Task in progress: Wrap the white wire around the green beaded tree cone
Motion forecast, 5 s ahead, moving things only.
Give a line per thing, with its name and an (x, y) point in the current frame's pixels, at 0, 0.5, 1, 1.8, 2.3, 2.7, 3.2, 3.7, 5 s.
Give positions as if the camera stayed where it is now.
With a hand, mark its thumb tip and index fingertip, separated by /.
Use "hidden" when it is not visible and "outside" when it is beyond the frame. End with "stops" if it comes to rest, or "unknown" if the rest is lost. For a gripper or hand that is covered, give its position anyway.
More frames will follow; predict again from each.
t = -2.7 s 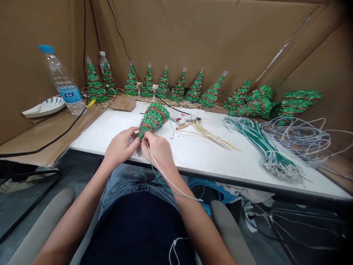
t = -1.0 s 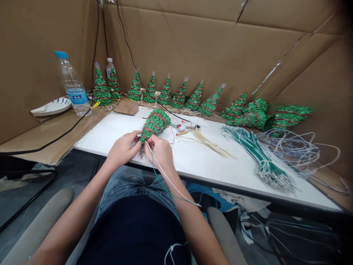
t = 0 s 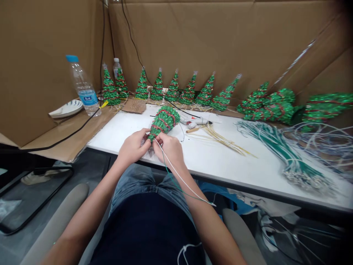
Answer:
white and green paired wire: (183, 181) (182, 180) (183, 179) (212, 148) (206, 150) (200, 150) (194, 150) (198, 149) (184, 165)
left hand: (148, 140)/(151, 132) (148, 140)/(152, 132) (149, 140)/(152, 132) (148, 140)/(151, 132) (149, 140)/(151, 132) (152, 139)/(154, 131) (148, 137)/(149, 141) (148, 138)/(150, 133) (148, 144)/(151, 133)
right hand: (155, 141)/(154, 144) (154, 139)/(154, 143) (154, 137)/(153, 140) (193, 127)/(191, 130) (179, 126)/(178, 128) (161, 130)/(161, 133) (151, 134)/(152, 137) (167, 128)/(166, 131) (152, 141)/(151, 141)

